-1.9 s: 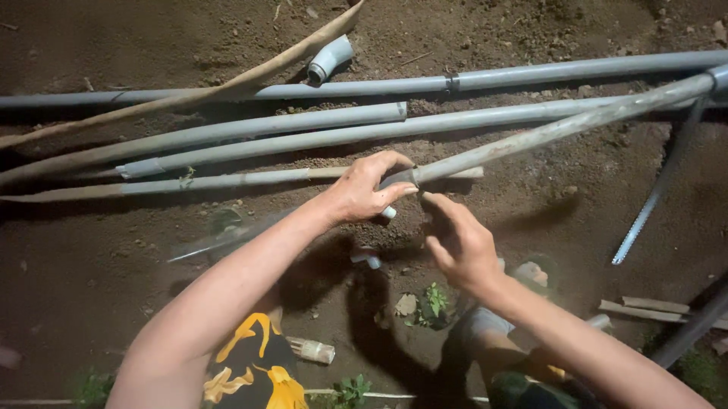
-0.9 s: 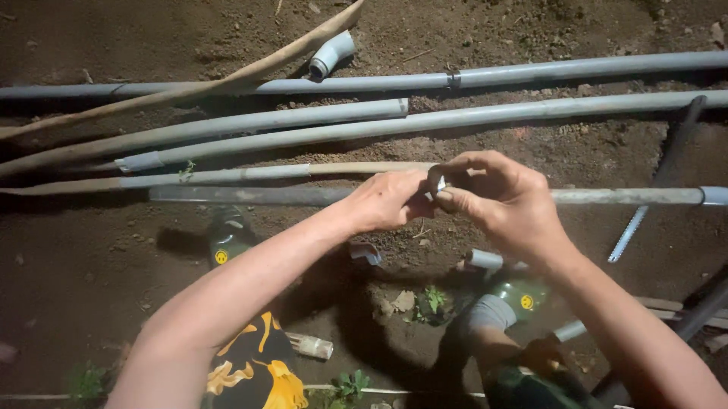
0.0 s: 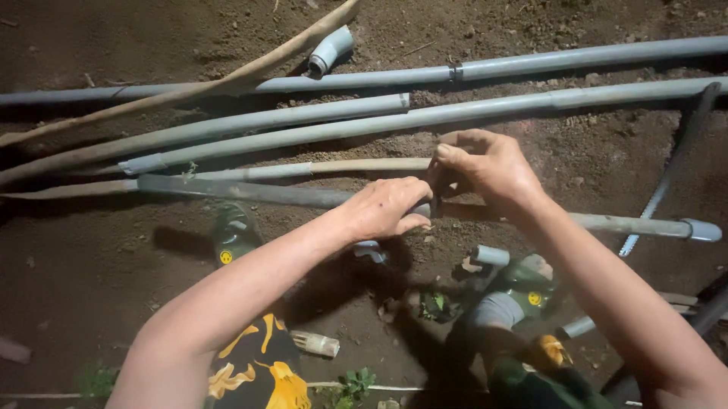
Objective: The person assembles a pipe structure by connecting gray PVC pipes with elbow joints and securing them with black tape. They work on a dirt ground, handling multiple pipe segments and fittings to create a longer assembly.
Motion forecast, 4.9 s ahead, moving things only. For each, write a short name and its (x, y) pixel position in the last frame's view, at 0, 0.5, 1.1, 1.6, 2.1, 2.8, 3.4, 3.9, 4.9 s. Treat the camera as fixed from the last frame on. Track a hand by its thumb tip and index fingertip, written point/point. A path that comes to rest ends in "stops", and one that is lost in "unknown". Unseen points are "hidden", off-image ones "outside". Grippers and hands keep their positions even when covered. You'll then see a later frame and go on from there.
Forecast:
gray PVC pipe with dark section and elbow end: (433, 209) (435, 210) (438, 208) (427, 186) (416, 157) (390, 140) (405, 157) (414, 175) (435, 214)
roll of black tape: (448, 170) (446, 171) (446, 179) (424, 171) (434, 183) (443, 199) (463, 205) (453, 186) (446, 164)
left hand: (427, 227)/(423, 199) (424, 227)/(422, 201) (427, 222)/(433, 194) (423, 206)/(421, 175) (420, 179)/(413, 157) (392, 152)/(391, 141) (404, 177)/(400, 143) (406, 190)/(412, 164) (422, 232)/(432, 199)
right hand: (435, 150)/(443, 140) (438, 162)/(440, 147) (432, 168)/(435, 160) (455, 208)/(458, 195) (425, 198)/(432, 184) (431, 217)/(437, 204) (451, 223)/(452, 207) (445, 213)/(447, 183) (406, 166)/(445, 180)

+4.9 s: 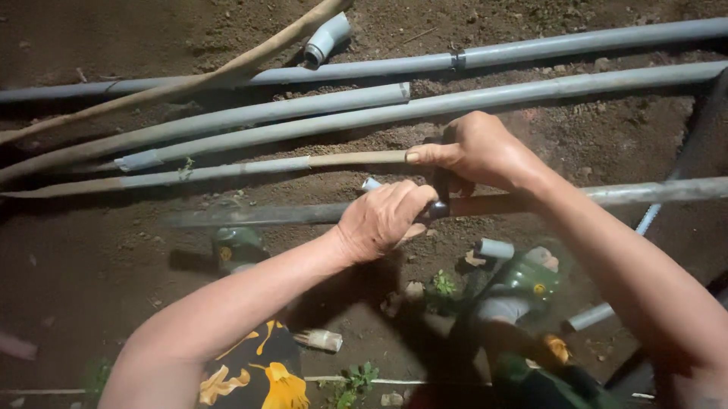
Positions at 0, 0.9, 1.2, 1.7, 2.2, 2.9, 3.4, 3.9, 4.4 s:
gray PVC pipe with dark section and elbow end: (437, 208) (407, 153) (403, 160) (390, 137) (411, 158) (390, 165) (420, 185) (411, 201) (418, 210)
roll of black tape: (448, 157) (433, 169) (428, 176) (412, 185) (422, 215) (428, 224) (433, 210) (429, 171) (431, 167)
left hand: (424, 227)/(434, 193) (421, 180)/(408, 143) (409, 192)/(406, 154) (394, 165)/(386, 120) (399, 182)/(415, 150) (379, 188)/(383, 162) (403, 205)/(408, 175) (382, 208)/(390, 204) (382, 220)/(388, 213)
right hand: (407, 159)/(447, 173) (409, 207)/(434, 154) (410, 187)/(421, 169) (406, 203)/(414, 167) (413, 233)/(418, 200) (423, 238)/(419, 206) (416, 218)/(417, 191) (411, 185)/(425, 168) (410, 166)/(434, 159)

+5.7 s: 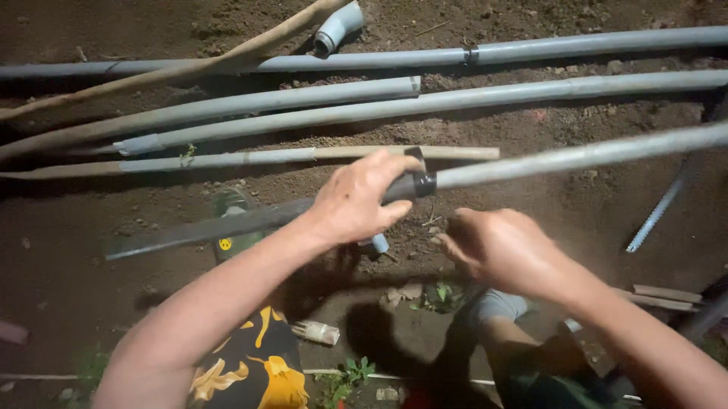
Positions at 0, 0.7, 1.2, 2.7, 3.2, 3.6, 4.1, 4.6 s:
gray PVC pipe with dark section and elbow end: (424, 183) (416, 171) (395, 152) (433, 204) (422, 190) (421, 185) (404, 167) (405, 170)
roll of black tape: (414, 159) (445, 183) (453, 192) (422, 154) (425, 178) (427, 173) (430, 166) (441, 169)
left hand: (406, 207)/(418, 164) (416, 197)/(415, 157) (395, 182)/(391, 138) (409, 213)/(417, 201) (414, 214)/(421, 178) (423, 208)/(420, 177) (414, 188)/(418, 163) (422, 190)/(415, 153)
right hand: (445, 234)/(460, 235) (434, 192)/(438, 182) (450, 205)/(451, 182) (415, 166)/(438, 172) (466, 140)/(479, 129) (468, 224)/(479, 207) (408, 191)/(416, 139) (425, 171)/(423, 167)

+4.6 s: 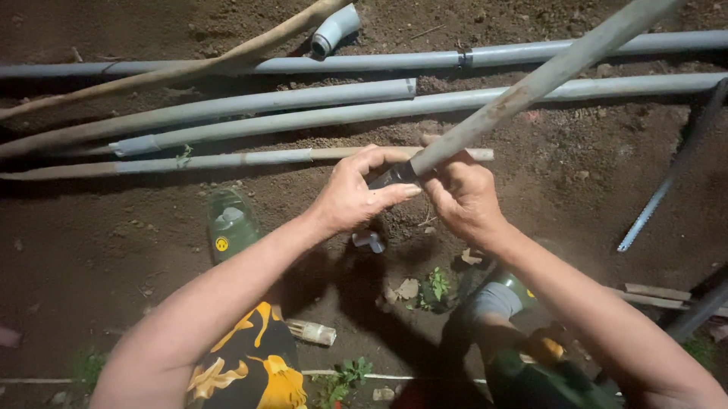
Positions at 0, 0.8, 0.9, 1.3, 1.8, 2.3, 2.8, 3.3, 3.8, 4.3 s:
gray PVC pipe with dark section and elbow end: (404, 173) (406, 173) (408, 177) (384, 144) (327, 120) (333, 134) stops
roll of black tape: (438, 172) (443, 169) (438, 160) (534, 135) (473, 174) (438, 205) (439, 206) (444, 205) (431, 191) (233, 51)
left hand: (419, 192)/(413, 156) (417, 192)/(415, 160) (420, 195)/(418, 162) (397, 167)/(388, 146) (347, 141)/(331, 102) (431, 187)/(440, 160) (430, 193)/(449, 175) (433, 189)/(447, 169) (422, 178)/(435, 161) (255, 50)/(247, 42)
right hand: (422, 173)/(421, 169) (426, 171)/(421, 165) (431, 162)/(424, 156) (539, 106)/(535, 109) (485, 146)/(482, 144) (449, 182)/(448, 173) (460, 190)/(453, 189) (462, 204)/(452, 180) (472, 210)/(459, 186) (469, 212)/(456, 207)

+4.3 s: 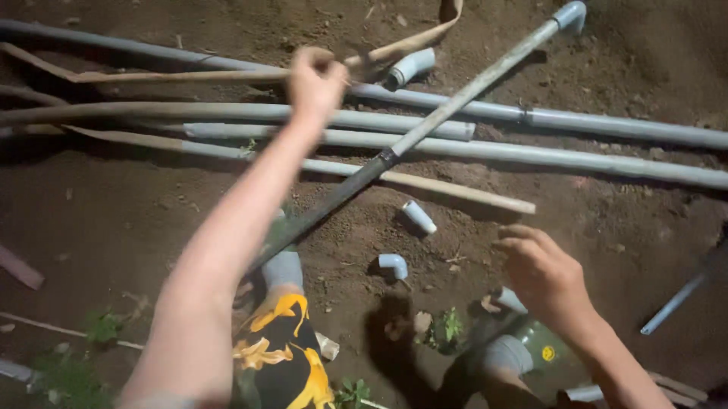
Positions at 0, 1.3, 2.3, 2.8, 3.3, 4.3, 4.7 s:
gray PVC pipe with dark section and elbow end: (387, 158) (387, 158) (359, 149) (428, 150) (495, 192) (595, 195) (616, 218)
roll of black tape: (322, 66) (238, 27) stops
left hand: (336, 68)/(331, 60) (510, 266)/(507, 248) (359, 173)/(345, 150) (402, 173)/(412, 139) (470, 211)/(473, 191) (406, 201)/(413, 173) (413, 218)/(431, 191)
right hand: (506, 256)/(495, 248) (439, 266)/(435, 241) (462, 241)/(474, 232) (551, 201)/(558, 187) (656, 178)/(628, 174) outside outside

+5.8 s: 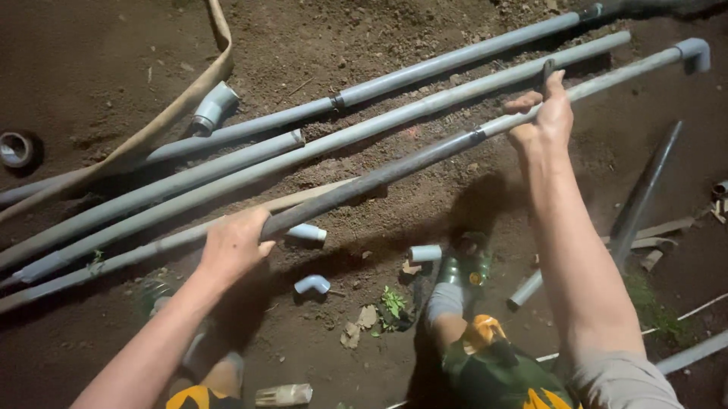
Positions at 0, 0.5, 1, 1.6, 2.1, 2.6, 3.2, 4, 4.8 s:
gray PVC pipe with dark section and elbow end: (477, 135) (491, 132) (487, 126) (444, 134) (423, 145) (413, 166) (220, 227) (296, 241) (313, 265)
left hand: (272, 244)/(267, 216) (282, 259)/(280, 236) (283, 250)/(276, 231) (234, 225)/(235, 193) (355, 203)/(347, 162) (370, 222)/(381, 151) (213, 238)/(196, 178) (273, 261)/(274, 203) (301, 284)/(283, 201)
right hand: (559, 67)/(548, 88) (557, 67)/(562, 81) (559, 56)/(557, 73) (506, 86)/(500, 103) (497, 80)/(484, 99) (562, 79)/(537, 94) (379, 234)/(372, 231) (350, 260)/(316, 254) (376, 300)/(350, 320)

